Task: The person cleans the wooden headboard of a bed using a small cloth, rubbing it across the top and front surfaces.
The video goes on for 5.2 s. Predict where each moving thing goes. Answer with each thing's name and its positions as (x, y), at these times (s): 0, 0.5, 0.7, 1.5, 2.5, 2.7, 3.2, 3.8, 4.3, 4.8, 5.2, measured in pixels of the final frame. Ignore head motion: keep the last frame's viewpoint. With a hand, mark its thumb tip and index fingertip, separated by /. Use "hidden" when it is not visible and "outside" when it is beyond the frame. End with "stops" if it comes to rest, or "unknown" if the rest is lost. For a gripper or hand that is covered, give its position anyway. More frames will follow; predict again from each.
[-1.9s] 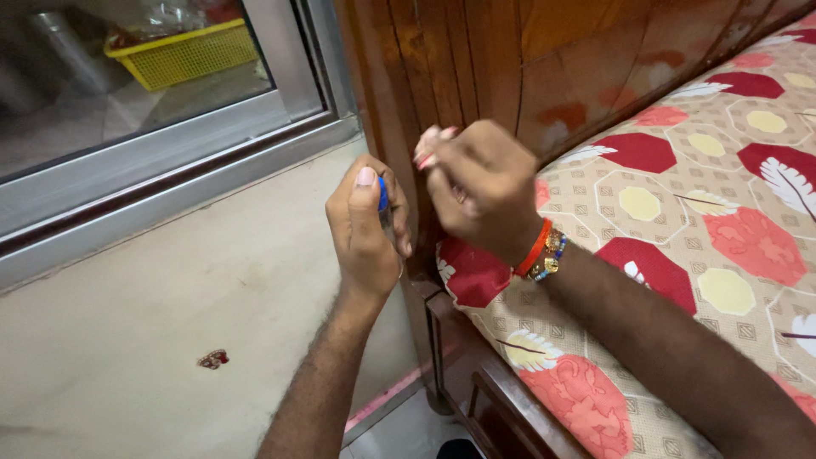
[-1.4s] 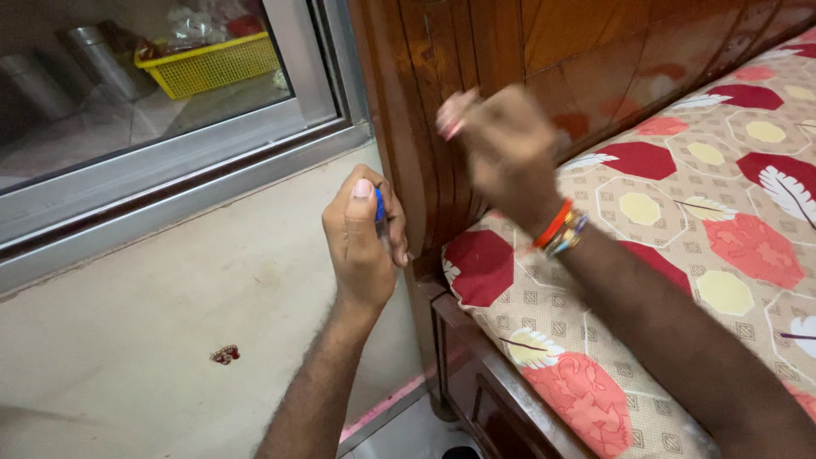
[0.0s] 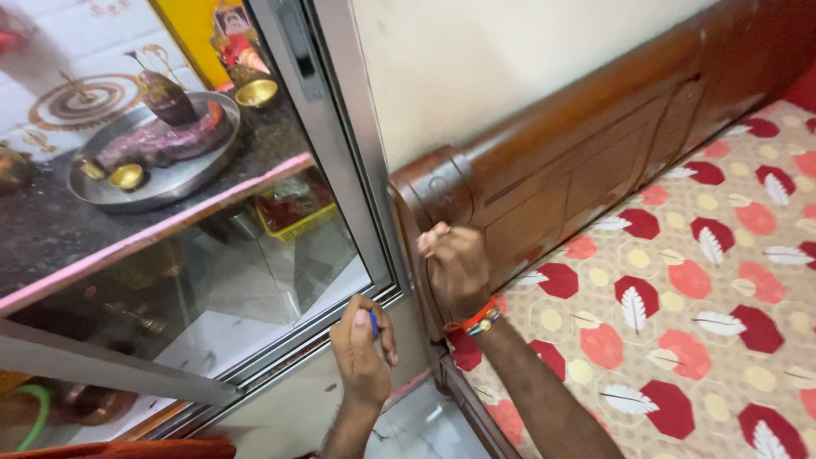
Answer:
small red and white patterned cloth: (431, 238) (423, 209) (409, 228) (461, 217) (467, 224) (460, 233) (459, 227) (451, 210) (455, 236) (454, 316) (445, 339)
small clear bottle with blue cap: (375, 330) (363, 328) (386, 322) hidden (431, 250) (433, 246) (425, 231) (410, 245) (388, 288) (390, 338) (420, 347)
left hand: (359, 311)/(385, 326) (340, 306)/(371, 320) (362, 298)/(392, 313) (633, 308)/(665, 306) (414, 222)/(441, 233) (417, 220)/(446, 231) (410, 204)/(439, 216) (391, 221)/(421, 231) (366, 266)/(400, 270) (370, 318)/(405, 320) (405, 326)/(432, 332)
right hand: (432, 238)/(431, 239) (426, 214)/(421, 205) (425, 236)/(415, 227) (463, 225)/(458, 213) (476, 237)/(468, 221) (473, 244)/(463, 226) (468, 235)/(459, 220) (461, 219)/(449, 208) (457, 242)/(449, 231) (460, 314)/(460, 306) (439, 335)/(442, 330)

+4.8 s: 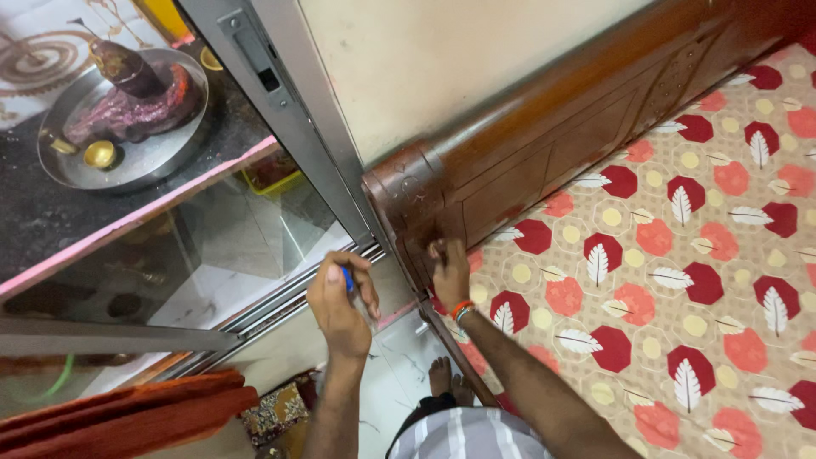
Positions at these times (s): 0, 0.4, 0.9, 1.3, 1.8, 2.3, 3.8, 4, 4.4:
small red and white patterned cloth: (433, 252) (424, 273) (547, 281) (601, 301) (637, 322) (647, 327) (661, 348) (660, 345) (628, 320)
small clear bottle with blue cap: (349, 286) (381, 292) (474, 280) (541, 295) (586, 303) (609, 323) (646, 349) (636, 340) (595, 327)
left hand: (329, 267)/(367, 268) (367, 273)/(396, 277) (486, 272)/(488, 273) (560, 288)/(553, 296) (599, 296)/(593, 318) (612, 307)/(606, 343) (672, 319)/(623, 347) (648, 308)/(625, 350) (595, 292)/(593, 326)
right hand: (440, 251)/(441, 243) (419, 269)/(422, 264) (562, 283)/(558, 272) (615, 304)/(611, 286) (653, 328)/(649, 310) (654, 342)/(656, 319) (665, 348)/(659, 327) (666, 347)/(661, 325) (653, 323)/(642, 301)

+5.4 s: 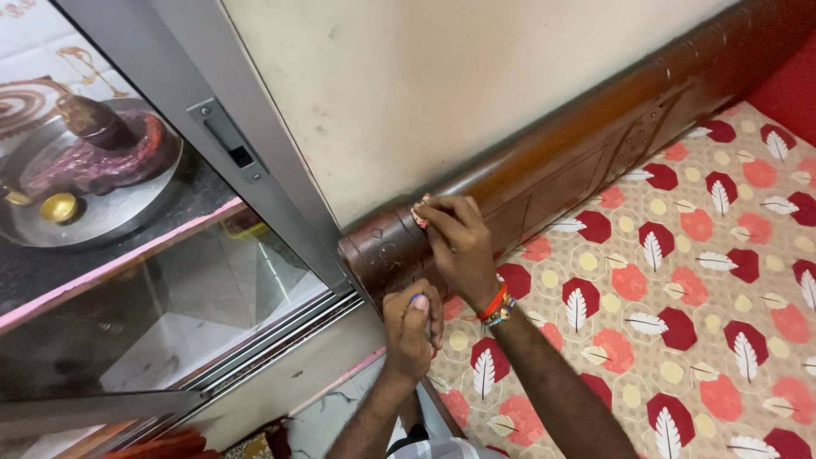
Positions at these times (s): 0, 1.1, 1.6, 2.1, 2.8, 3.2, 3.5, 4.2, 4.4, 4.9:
small red and white patterned cloth: (421, 213) (455, 175) (444, 205) (458, 170) (475, 172) (479, 199) (488, 204) (473, 225) (469, 200) (459, 223)
small clear bottle with blue cap: (423, 311) (426, 275) (431, 271) (424, 273) (423, 270) (425, 267) (430, 269) (429, 266) (422, 272) (403, 238)
left hand: (422, 296)/(431, 321) (428, 264)/(435, 289) (433, 260)/(442, 286) (424, 261)/(435, 288) (423, 257)/(432, 288) (424, 257)/(437, 285) (432, 257)/(441, 287) (427, 250)/(439, 281) (423, 259)/(432, 286) (394, 219)/(413, 250)
right hand: (429, 222)/(422, 207) (459, 190)/(452, 174) (450, 203)/(444, 189) (465, 186)/(458, 175) (475, 188)/(465, 175) (478, 201)/(470, 190) (481, 216)/(481, 207) (468, 225)/(471, 222) (466, 209)/(468, 204) (471, 213)/(461, 204)

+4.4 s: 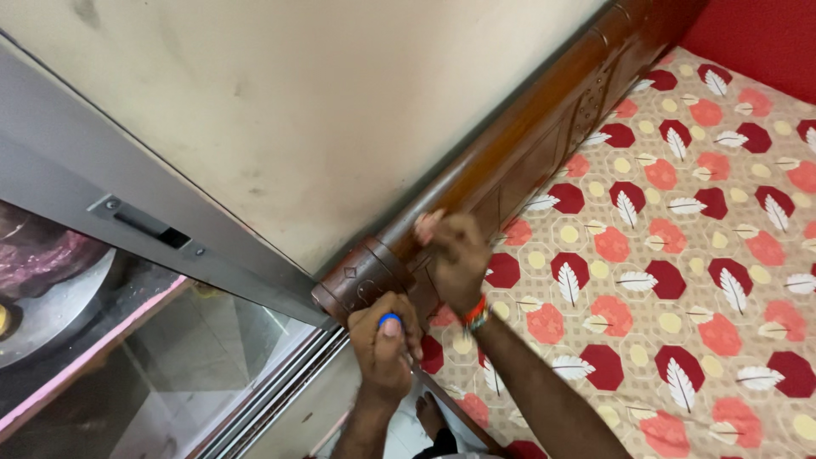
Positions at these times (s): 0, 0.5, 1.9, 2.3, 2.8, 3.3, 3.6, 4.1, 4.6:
small red and white patterned cloth: (427, 226) (423, 252) (404, 251) (408, 241) (435, 252) (418, 252) (412, 262) (433, 210) (411, 258)
small clear bottle with blue cap: (394, 328) (365, 298) (356, 297) (355, 300) (357, 299) (360, 299) (364, 301) (360, 299) (366, 301)
left hand: (391, 318)/(409, 334) (350, 285)/(380, 303) (340, 281)/(369, 301) (339, 283)/(368, 303) (341, 281)/(371, 301) (343, 284)/(373, 303) (348, 284)/(379, 301) stops
right hand: (427, 235)/(427, 231) (432, 238)/(420, 232) (412, 258)/(400, 257) (418, 248)/(413, 246) (433, 262)/(427, 260) (421, 258)/(418, 253) (419, 270)/(412, 264) (435, 226)/(428, 218) (420, 252)/(409, 243)

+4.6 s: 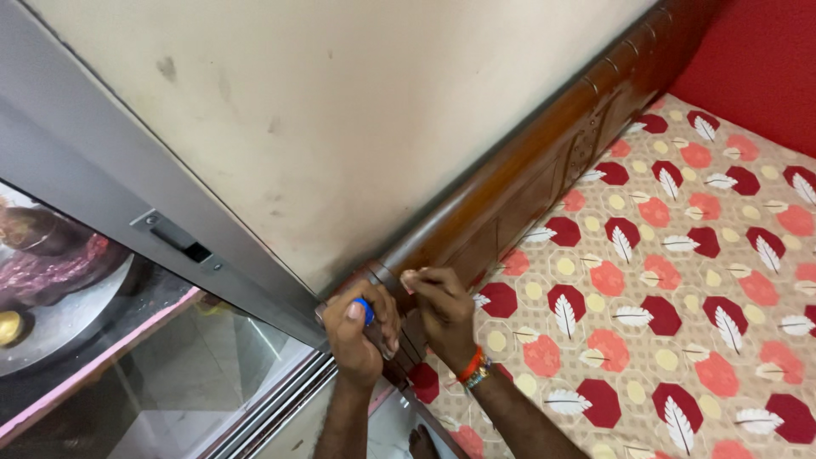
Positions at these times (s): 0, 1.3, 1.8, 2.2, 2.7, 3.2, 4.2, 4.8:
small red and white patterned cloth: (411, 279) (422, 275) (406, 264) (400, 253) (432, 237) (413, 272) (443, 196) (404, 248)
small clear bottle with blue cap: (367, 319) (354, 311) (355, 318) (356, 324) (343, 325) (354, 322) (377, 285) (373, 288)
left hand: (353, 300)/(379, 321) (339, 292)/(364, 311) (340, 299)/(366, 319) (343, 305)/(366, 323) (324, 303)/(355, 320) (336, 299)/(362, 318) (374, 269)/(395, 297) (375, 279)/(386, 308)
right hand: (419, 273)/(409, 265) (425, 270)/(425, 267) (414, 269)/(410, 267) (409, 260)/(404, 256) (428, 248)/(425, 241) (415, 268)/(412, 261) (443, 207)/(439, 193) (409, 254)/(404, 241)

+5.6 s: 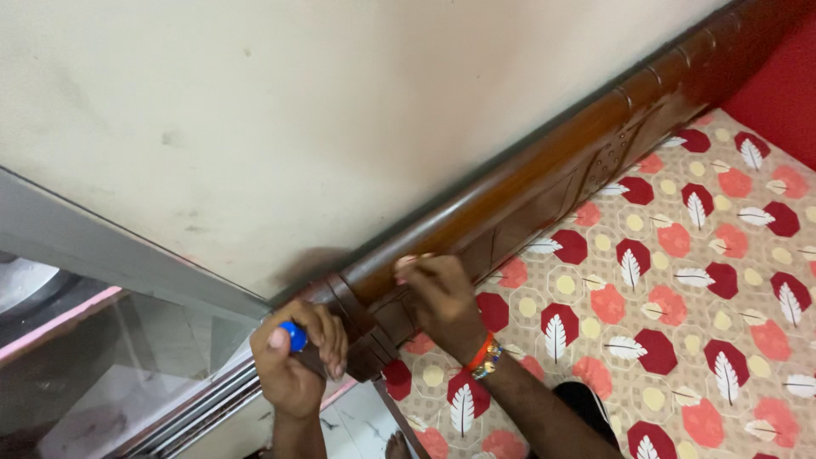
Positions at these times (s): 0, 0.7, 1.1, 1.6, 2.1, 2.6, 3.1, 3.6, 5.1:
small red and white patterned cloth: (405, 268) (432, 241) (443, 242) (414, 282) (435, 235) (469, 226) (427, 245) (476, 224) (420, 296)
small clear bottle with blue cap: (298, 342) (299, 351) (299, 351) (299, 361) (305, 364) (303, 358) (311, 358) (311, 358) (320, 351)
left hand: (271, 329)/(316, 345) (272, 336)/(315, 349) (273, 335)/(314, 347) (277, 340)/(319, 354) (282, 347)/(324, 360) (282, 343)/(320, 358) (291, 339)/(327, 356) (292, 337)/(326, 354) (302, 330)/(335, 349)
right hand: (410, 273)/(403, 260) (426, 252)/(426, 239) (431, 252)/(429, 240) (422, 278)/(410, 268) (442, 243)/(444, 230) (459, 231)/(461, 225) (436, 244)/(432, 239) (471, 231)/(471, 229) (430, 285)/(427, 290)

